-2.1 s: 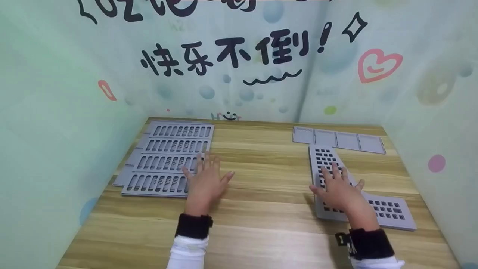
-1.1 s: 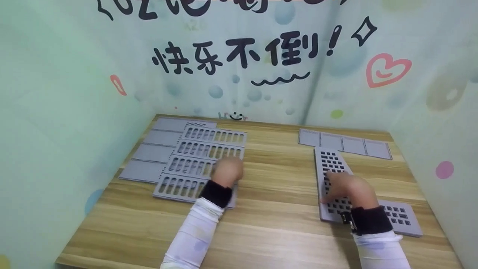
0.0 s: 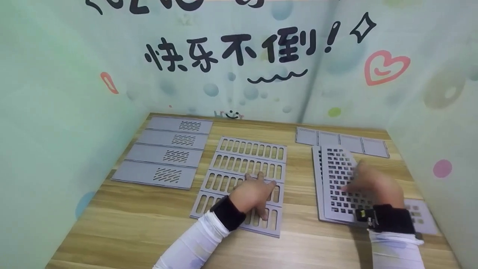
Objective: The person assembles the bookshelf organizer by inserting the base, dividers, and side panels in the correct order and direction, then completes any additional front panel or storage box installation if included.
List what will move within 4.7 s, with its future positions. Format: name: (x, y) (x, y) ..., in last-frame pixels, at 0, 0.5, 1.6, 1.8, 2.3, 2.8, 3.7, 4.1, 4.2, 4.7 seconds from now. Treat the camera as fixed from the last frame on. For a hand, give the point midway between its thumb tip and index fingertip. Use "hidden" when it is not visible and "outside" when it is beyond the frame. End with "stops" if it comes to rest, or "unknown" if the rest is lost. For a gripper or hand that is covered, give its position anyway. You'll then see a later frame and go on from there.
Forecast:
gray L-shaped lattice divider: (348, 189) (353, 145) (326, 139) (316, 129) (309, 123) (305, 123) (299, 124) (290, 122) stops
right hand: (348, 172) (366, 131) (335, 136) (327, 125) (321, 119) (317, 118) (310, 119) (301, 116) (299, 116) (316, 128)

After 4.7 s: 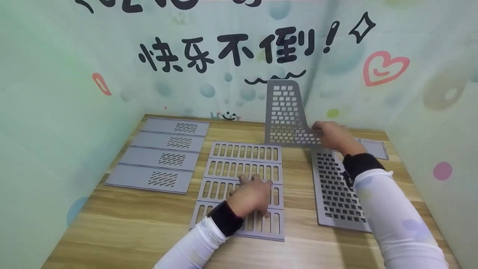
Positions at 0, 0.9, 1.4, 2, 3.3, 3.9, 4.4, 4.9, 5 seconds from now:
gray L-shaped lattice divider: (288, 122) (253, 118) (236, 118) stops
gray L-shaped lattice divider: (337, 194) (337, 194) (337, 194) (337, 194) (343, 147) (310, 140) (307, 141) stops
right hand: (314, 129) (282, 128) (262, 126) (283, 139) (354, 123) (320, 118) (315, 119) (323, 143) (332, 148)

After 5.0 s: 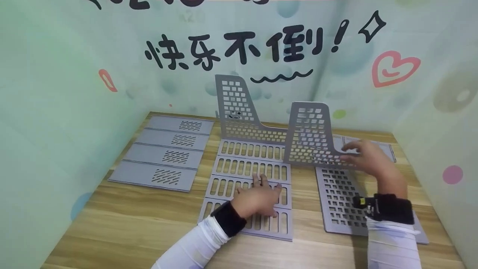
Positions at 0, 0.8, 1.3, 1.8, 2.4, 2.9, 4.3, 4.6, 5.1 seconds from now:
gray L-shaped lattice divider: (310, 142) (302, 140) (271, 139) (254, 133) (241, 133) (241, 127) stops
gray L-shaped lattice divider: (341, 194) (341, 194) (341, 194) (341, 194) (341, 194) (341, 194) (337, 152) (329, 154) (324, 157)
right hand: (338, 149) (338, 153) (307, 151) (299, 142) (294, 149) (329, 161) (343, 132) (332, 137) (327, 142)

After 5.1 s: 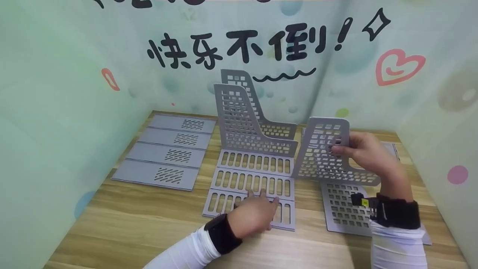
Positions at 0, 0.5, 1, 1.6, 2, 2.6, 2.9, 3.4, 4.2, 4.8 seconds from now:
gray L-shaped lattice divider: (326, 156) (294, 154) (296, 159) (262, 149) (239, 146) (240, 147) (239, 146) (242, 133) stops
gray L-shaped lattice divider: (344, 199) (344, 199) (344, 199) (344, 199) (344, 199) (344, 199) (344, 199) (344, 199) (347, 191) (349, 168)
right hand: (330, 141) (299, 141) (345, 172) (313, 167) (276, 161) (302, 164) (298, 163) (327, 162) (343, 163) (347, 142)

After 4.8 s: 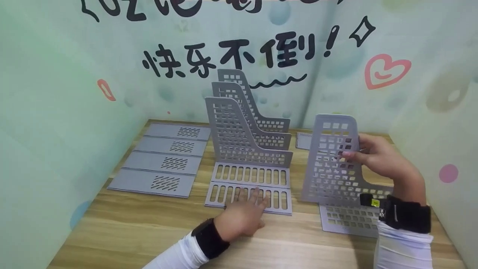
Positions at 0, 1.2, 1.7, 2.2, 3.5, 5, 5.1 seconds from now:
gray slotted base panel: (251, 172) (251, 172) (251, 172) (251, 172) (251, 172) (252, 189) (255, 188)
gray L-shaped lattice divider: (333, 169) (305, 165) (298, 161) (298, 159) (233, 161) (238, 156) (242, 153)
left hand: (265, 205) (267, 210) (266, 211) (267, 211) (265, 220) (266, 217) (266, 216)
right hand: (338, 145) (312, 153) (317, 168) (326, 173) (263, 169) (266, 165) (269, 163)

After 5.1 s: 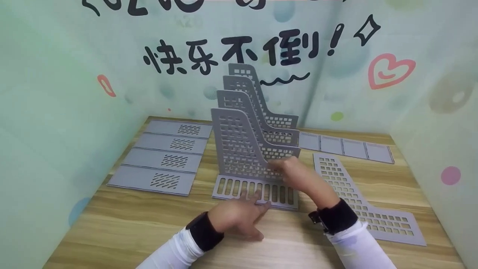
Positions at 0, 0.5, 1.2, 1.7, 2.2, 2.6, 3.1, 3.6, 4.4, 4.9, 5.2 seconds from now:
gray L-shaped lattice divider: (347, 194) (347, 194) (347, 194) (340, 197) (340, 189) (348, 190) (355, 178) (349, 177) (358, 185) (340, 185) (311, 186)
right hand: (270, 162) (291, 156) (334, 163) (335, 177) (338, 163) (347, 162) (347, 163) (343, 164) (340, 163) (323, 171) (305, 173)

